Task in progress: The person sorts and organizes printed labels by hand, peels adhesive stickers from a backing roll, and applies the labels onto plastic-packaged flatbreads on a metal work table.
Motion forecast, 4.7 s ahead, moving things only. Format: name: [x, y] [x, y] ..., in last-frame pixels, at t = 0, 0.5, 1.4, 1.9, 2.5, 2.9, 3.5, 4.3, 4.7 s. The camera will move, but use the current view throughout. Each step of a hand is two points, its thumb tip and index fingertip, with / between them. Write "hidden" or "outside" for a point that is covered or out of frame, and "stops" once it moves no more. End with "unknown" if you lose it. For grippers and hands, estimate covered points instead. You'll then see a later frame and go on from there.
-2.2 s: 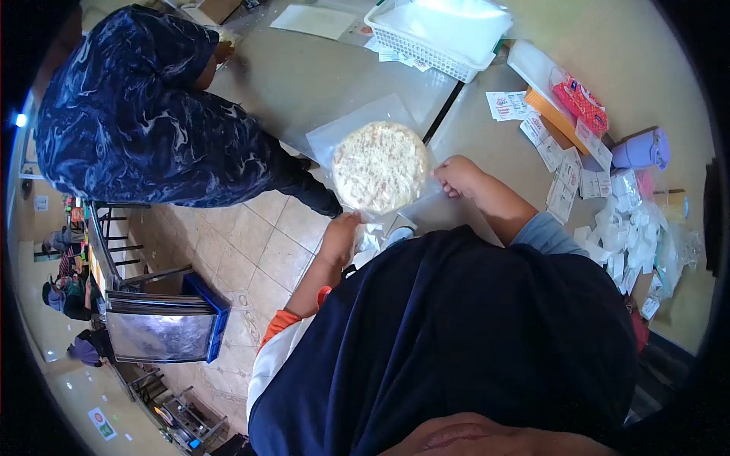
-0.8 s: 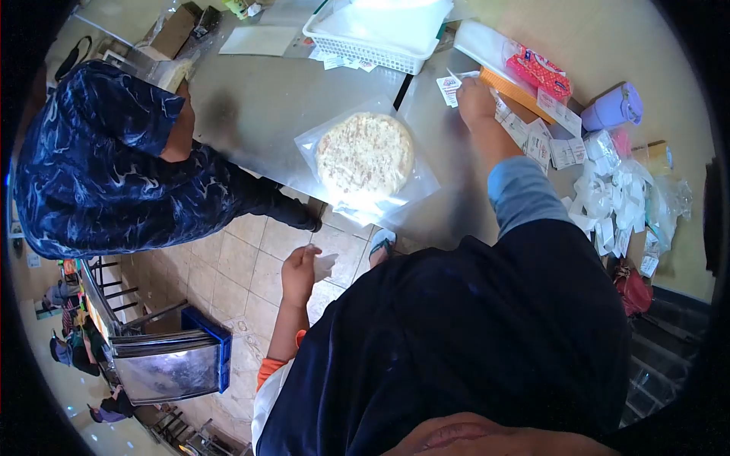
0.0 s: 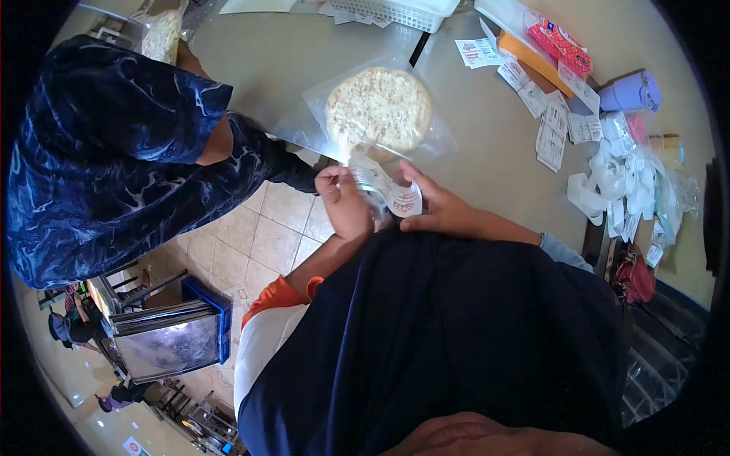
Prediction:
plastic-bagged flatbread: [378, 112] [378, 112] [378, 112] [380, 114] [412, 135] [565, 303] [534, 452] hidden hidden
printed white label: [394, 192] [424, 167] [404, 147] [378, 118] [422, 133] hidden hidden hidden hidden
crumpled white backing paper: [372, 205] [388, 207] [331, 191] [393, 222] [464, 259] [540, 310] [607, 359] [610, 285] [501, 186]
left hand: [343, 170]/[340, 171] [388, 177]/[379, 160] [371, 190]/[369, 190] [371, 181]/[372, 195] [430, 199]/[435, 198] [543, 212]/[526, 220] [605, 290]/[595, 292] [540, 257]/[548, 251] [367, 163]/[365, 154]
right hand: [406, 217]/[402, 171] [441, 175]/[437, 173] [410, 151]/[405, 155] [392, 163]/[400, 126] [436, 177]/[427, 190] [598, 348]/[587, 341] [538, 445]/[539, 441] [570, 227]/[547, 206] [497, 175]/[498, 174]

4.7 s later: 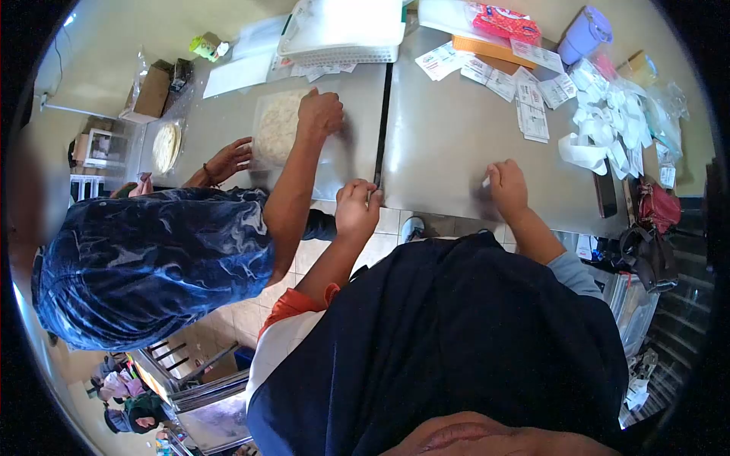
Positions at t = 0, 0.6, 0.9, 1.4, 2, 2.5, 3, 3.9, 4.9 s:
plastic-bagged flatbread: [279, 125] [279, 125] [279, 125] [279, 125] [279, 125] [283, 127] [304, 135] [344, 160] [509, 150]
printed white label: [440, 60] [440, 60] [440, 60] [437, 59] [424, 168] [409, 134] [381, 149] [339, 150] hidden
crumpled white backing paper: [487, 181] [491, 102] [491, 102] [491, 102] [491, 102] [491, 102] [491, 102] [491, 102] hidden
left hand: [377, 196]/[373, 189] [427, 172]/[415, 155] [423, 171]/[409, 154] [420, 173]/[408, 158] [418, 164]/[420, 143] [344, 137]/[331, 139] [327, 149]/[325, 152] [372, 205]/[383, 210] [408, 213]/[418, 231]
right hand: [491, 169]/[492, 166] [449, 94]/[452, 80] [434, 74]/[435, 59] [439, 72]/[441, 66] [442, 147]/[430, 151] [421, 139]/[417, 146] [396, 150]/[397, 156] [373, 182]/[355, 151] [504, 186]/[492, 201]

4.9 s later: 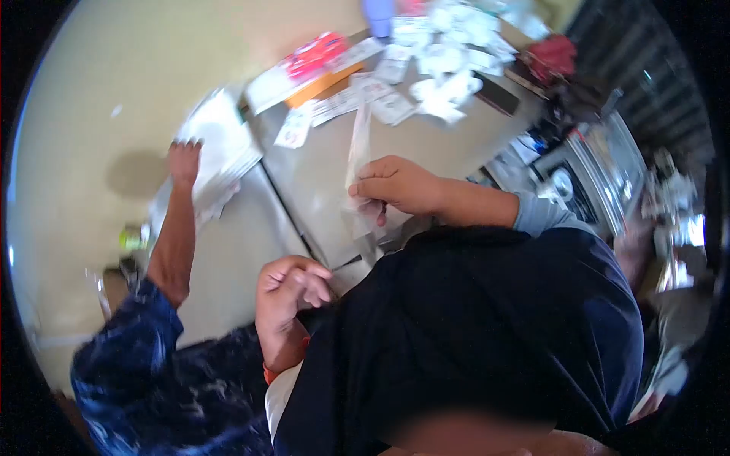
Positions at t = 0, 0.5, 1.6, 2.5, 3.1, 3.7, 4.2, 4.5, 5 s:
plastic-bagged flatbread: [360, 154] [653, 194] hidden hidden hidden hidden hidden hidden hidden
small white roll: hidden hidden hidden hidden hidden [390, 8] [363, 30] [357, 32] [357, 32]
left hand: [299, 264]/[322, 269] [380, 192]/[371, 186] [377, 186]/[364, 182] [369, 191]/[357, 189] stops
right hand: [352, 187]/[358, 205] [667, 178]/[656, 181] [497, 110]/[496, 98] [414, 50]/[416, 43] [423, 39]/[427, 35] [391, 8]/[386, 2] [348, 18]/[342, 12] [359, 69]/[349, 62] [425, 173]/[414, 153]

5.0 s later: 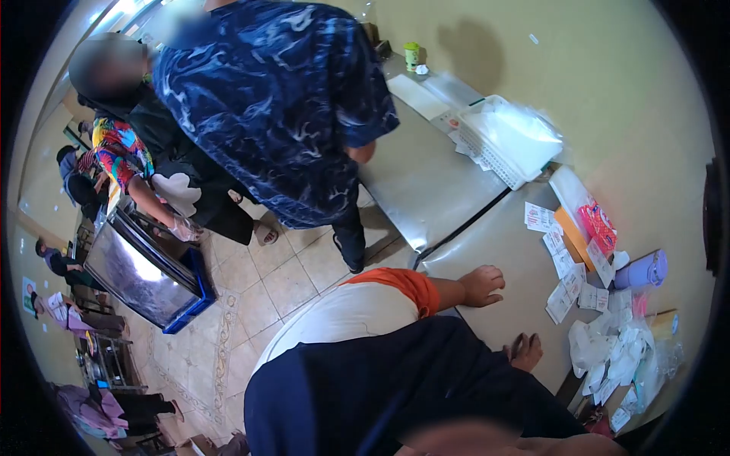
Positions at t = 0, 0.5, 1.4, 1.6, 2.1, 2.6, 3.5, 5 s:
strip of printed labels: [540, 218] [540, 218] [540, 218] [540, 218] [540, 218] [549, 222] [471, 262] [450, 300]
left hand: [498, 298]/[499, 287] [371, 267]/[365, 266] [408, 258]/[401, 254] [460, 244]/[457, 233] [523, 236]/[526, 219] [536, 233]/[534, 202] [448, 254]/[443, 251] [433, 281]/[434, 274]
right hand: [509, 346]/[526, 334] [514, 349]/[527, 340] [518, 351]/[527, 343] [516, 351]/[526, 343] [518, 350]/[529, 341] [519, 349]/[529, 340] [517, 350]/[527, 341] [485, 308]/[482, 300]

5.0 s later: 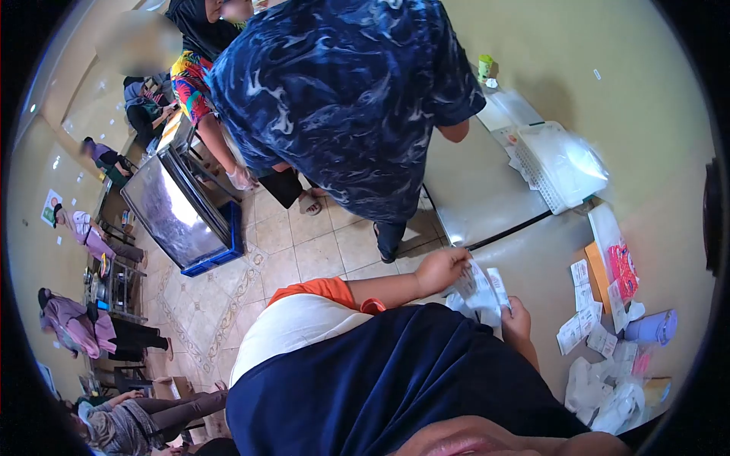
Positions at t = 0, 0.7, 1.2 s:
printed white label: [497, 288] [523, 318] [519, 319]
left hand: [466, 265]/[468, 260] [454, 253]/[458, 256] [477, 235]/[462, 232]
right hand: [505, 309]/[504, 302] [523, 335]/[528, 329] [520, 338]/[523, 334]

